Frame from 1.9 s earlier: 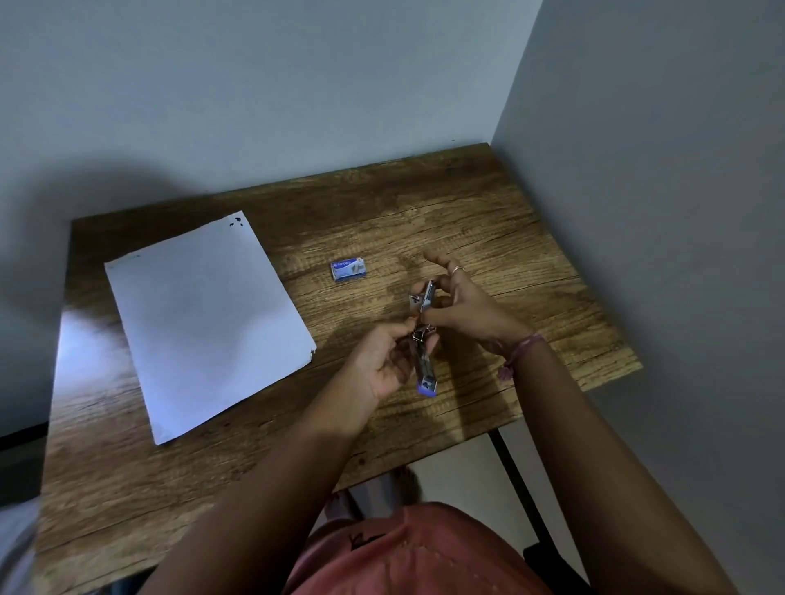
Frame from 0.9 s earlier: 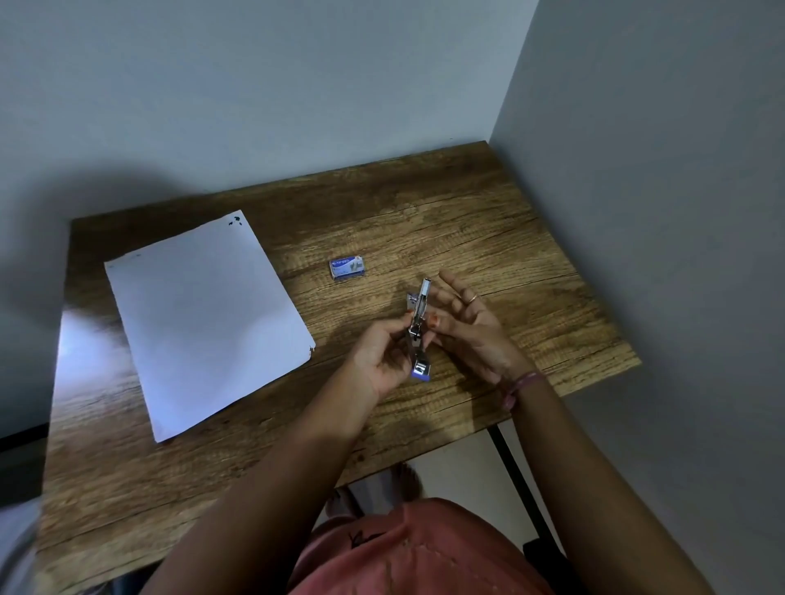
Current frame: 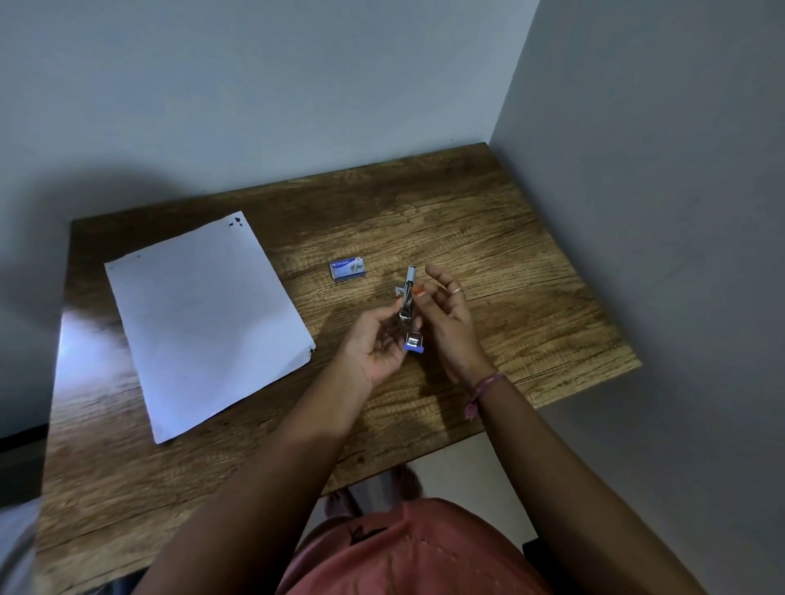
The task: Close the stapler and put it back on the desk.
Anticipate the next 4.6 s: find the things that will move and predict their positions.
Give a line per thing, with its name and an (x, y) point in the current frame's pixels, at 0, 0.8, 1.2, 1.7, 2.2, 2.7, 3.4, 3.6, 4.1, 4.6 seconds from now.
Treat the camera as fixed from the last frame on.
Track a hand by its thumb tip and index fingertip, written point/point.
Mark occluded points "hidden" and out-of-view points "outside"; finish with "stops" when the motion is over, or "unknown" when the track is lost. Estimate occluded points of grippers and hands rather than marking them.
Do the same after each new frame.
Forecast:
blue and silver stapler: (407, 307) (416, 314) (412, 314) (421, 312) (435, 308) (423, 309) (411, 299) (405, 293) (415, 241) (401, 240)
left hand: (407, 303)/(416, 306) (417, 311)/(427, 312) (411, 310)/(425, 309) (417, 307)/(436, 304) (429, 322)/(443, 325) (423, 325)/(438, 323) (411, 315)/(422, 311) (403, 310)/(414, 306) (348, 279)/(335, 258) (343, 258)/(323, 251)
right hand: (415, 296)/(423, 271) (419, 294)/(424, 269) (430, 327)/(426, 279) (415, 356)/(416, 291) (447, 274)/(407, 287) (425, 269)/(400, 281) (405, 277)/(387, 282) (402, 284)/(386, 287) (404, 250)/(409, 239) (396, 251)/(407, 240)

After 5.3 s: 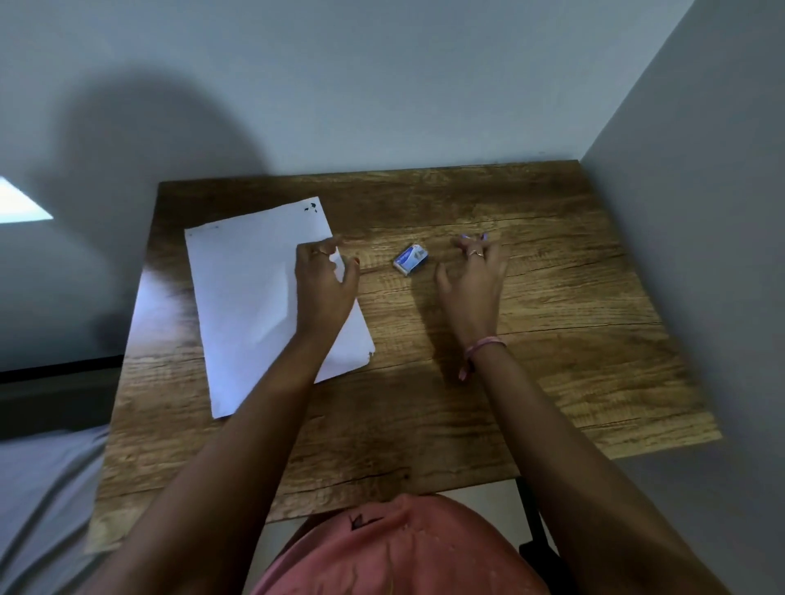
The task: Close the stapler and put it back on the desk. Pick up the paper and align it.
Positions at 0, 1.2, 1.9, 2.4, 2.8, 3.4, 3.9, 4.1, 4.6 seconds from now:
white paper sheets: (272, 303) (298, 313) (282, 179) (315, 334) (312, 309) (310, 293) (306, 291) stops
left hand: (355, 255)/(337, 237) (244, 322)/(229, 297) (211, 229)/(204, 210) (245, 362)/(264, 345) (258, 358)/(248, 372) (264, 327)/(247, 320) (251, 318)/(241, 318) (253, 317)/(240, 314) (253, 316)/(233, 307)
right hand: (441, 265)/(455, 241) (353, 283)/(349, 277) (364, 191)/(358, 188) (373, 351)/(361, 328) (374, 337)/(379, 341) (363, 288)/(381, 300) (361, 281)/(380, 269) (364, 279)/(384, 272) (367, 279)/(386, 276)

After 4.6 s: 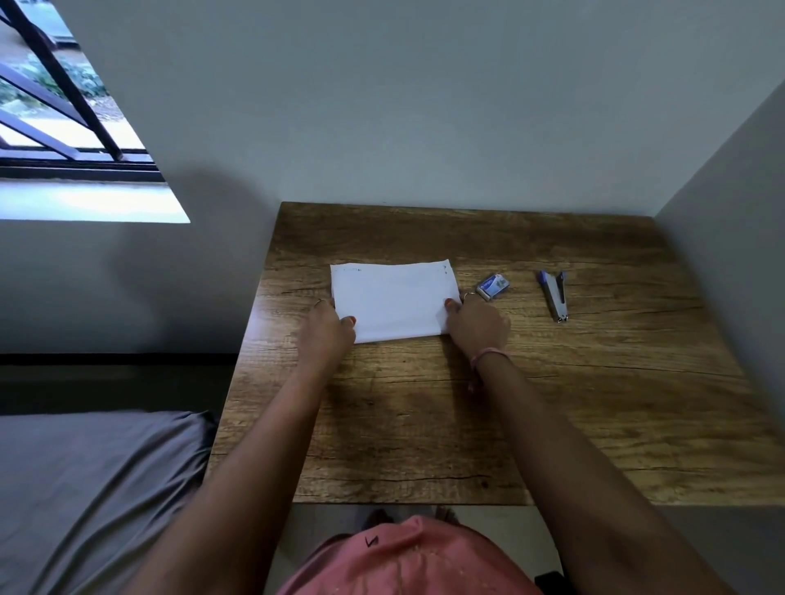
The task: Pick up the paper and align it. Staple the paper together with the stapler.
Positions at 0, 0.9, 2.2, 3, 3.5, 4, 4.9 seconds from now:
blue and silver stapler: (554, 296) (554, 296) (554, 296) (554, 296) (554, 296) (552, 284) (577, 274)
white paper sheets: (395, 301) (397, 302) (400, 303) (394, 305) (404, 311) (417, 278) (594, 166)
left hand: (351, 317)/(333, 309) (368, 330)/(346, 297) (374, 340)/(346, 297) (347, 342)/(329, 325) (365, 336)/(313, 318) (377, 315)/(384, 281) (556, 202)/(575, 169)
right hand: (450, 299)/(465, 300) (451, 299)/(468, 303) (452, 351)/(452, 320) (445, 323)/(484, 312) (460, 328)/(472, 308) (539, 291)/(567, 281) (595, 238)/(556, 239)

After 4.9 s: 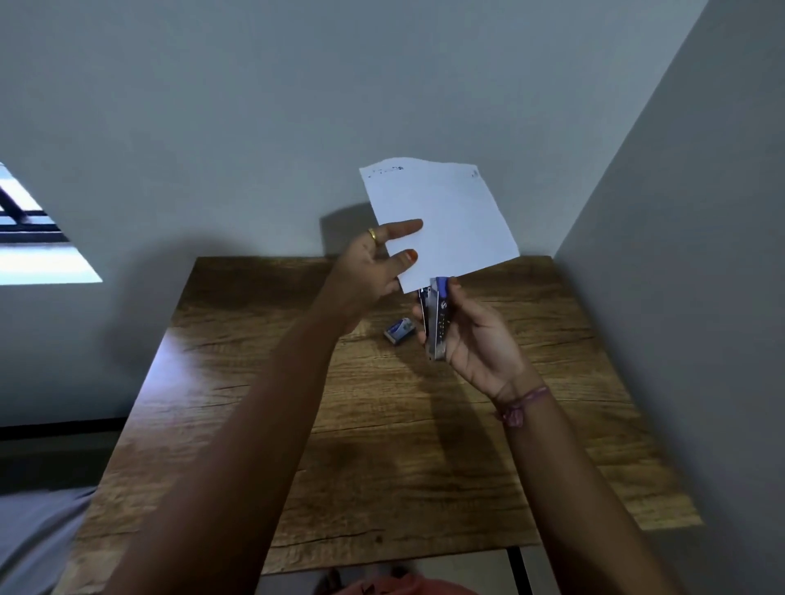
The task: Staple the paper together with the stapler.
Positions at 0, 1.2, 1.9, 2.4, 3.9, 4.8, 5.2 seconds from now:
blue and silver stapler: (435, 319) (424, 306) (412, 286) (409, 289) (411, 285) (420, 282) (457, 333)
white paper sheets: (438, 222) (461, 213) (455, 197) (460, 193) (460, 178) (446, 189) (431, 193)
left hand: (412, 254)/(422, 225) (416, 252)/(428, 217) (435, 269)/(430, 262) (399, 247)/(416, 250) (430, 257)/(426, 247) (385, 235)/(403, 232) (369, 245)/(385, 237)
right hand: (448, 285)/(418, 287) (431, 276)/(415, 282) (417, 258)/(405, 260) (419, 253)/(405, 262) (421, 253)/(411, 262) (437, 255)/(422, 257) (446, 332)/(454, 325)

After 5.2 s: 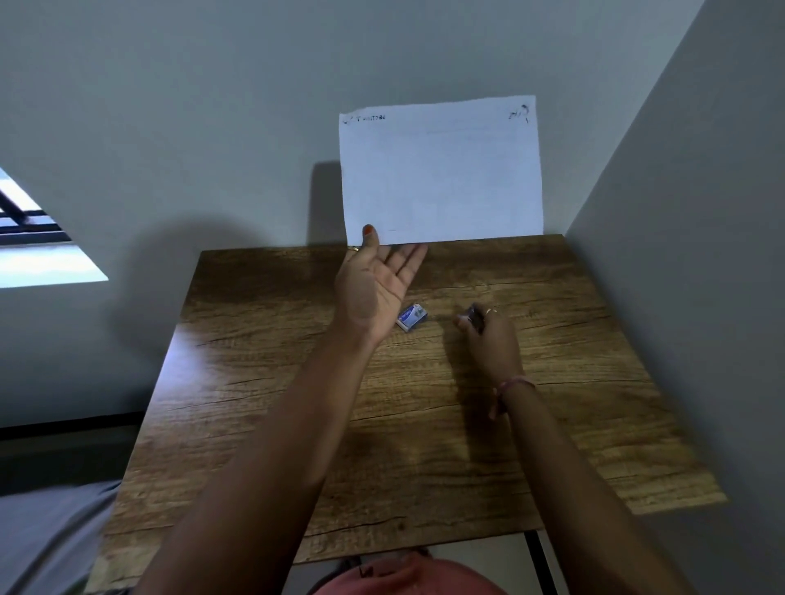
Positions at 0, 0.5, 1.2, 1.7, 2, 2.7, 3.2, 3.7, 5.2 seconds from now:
blue and silver stapler: (473, 319) (497, 351) stops
white paper sheets: (442, 173) (443, 178) (415, 254) (421, 304) (422, 309) (426, 239) (433, 234) (434, 230) (481, 204)
left hand: (378, 232)/(394, 222) (408, 252)/(400, 230) (372, 247)/(377, 239) (367, 275)/(381, 272) (365, 272)/(376, 273) (435, 295)/(436, 287) (440, 284)/(433, 276) (429, 287)/(427, 278) (454, 279)/(453, 279)
right hand: (458, 317)/(466, 310) (443, 274)/(447, 257) (461, 280)/(449, 269) (471, 293)/(462, 283) (481, 290)/(467, 285) (492, 245)/(474, 233) (497, 247)/(477, 231) (493, 256)/(482, 229) (450, 275)/(451, 270)

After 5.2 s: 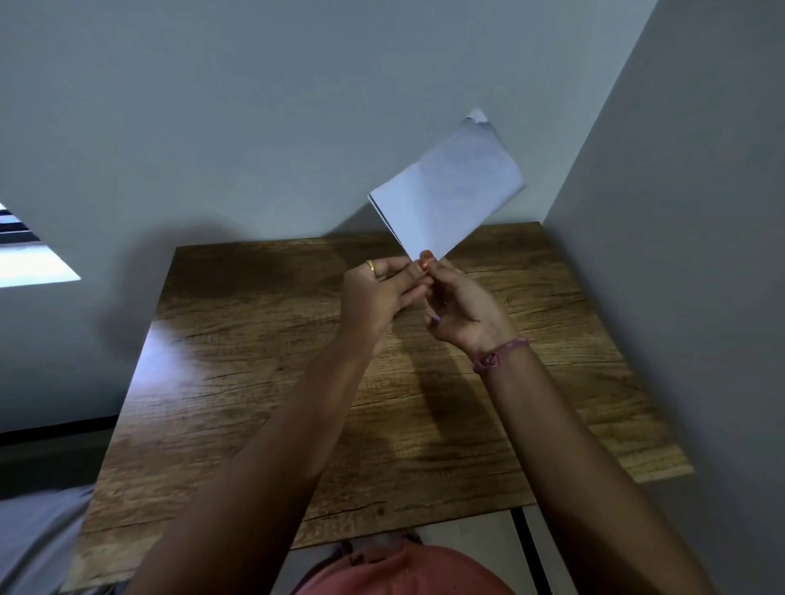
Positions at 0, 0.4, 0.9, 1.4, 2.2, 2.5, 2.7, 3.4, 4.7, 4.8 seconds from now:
blue and silver stapler: (462, 333) (462, 333) (462, 333) (462, 333) (458, 303) (452, 298) (452, 297) (438, 295) (447, 277) (452, 275)
white paper sheets: (448, 190) (448, 197) (446, 206) (411, 214) (434, 211) (448, 222) (448, 221) (442, 212) (436, 200) (434, 202)
left hand: (424, 266)/(423, 266) (417, 265)/(418, 265) (418, 251)/(394, 234) (386, 262)/(378, 237) (412, 266)/(401, 234) (418, 277)/(412, 243) (417, 276)/(412, 239) (450, 265)/(434, 258) (395, 237)/(408, 227) (391, 238)/(401, 226)
right hand: (422, 262)/(421, 257) (481, 224)/(486, 226) (504, 212)/(510, 220) (462, 297)/(463, 299) (464, 271)/(432, 280) (453, 266)/(433, 277) (451, 268)/(434, 275) (434, 270)/(422, 272) (451, 245)/(434, 251) (455, 244)/(439, 248)

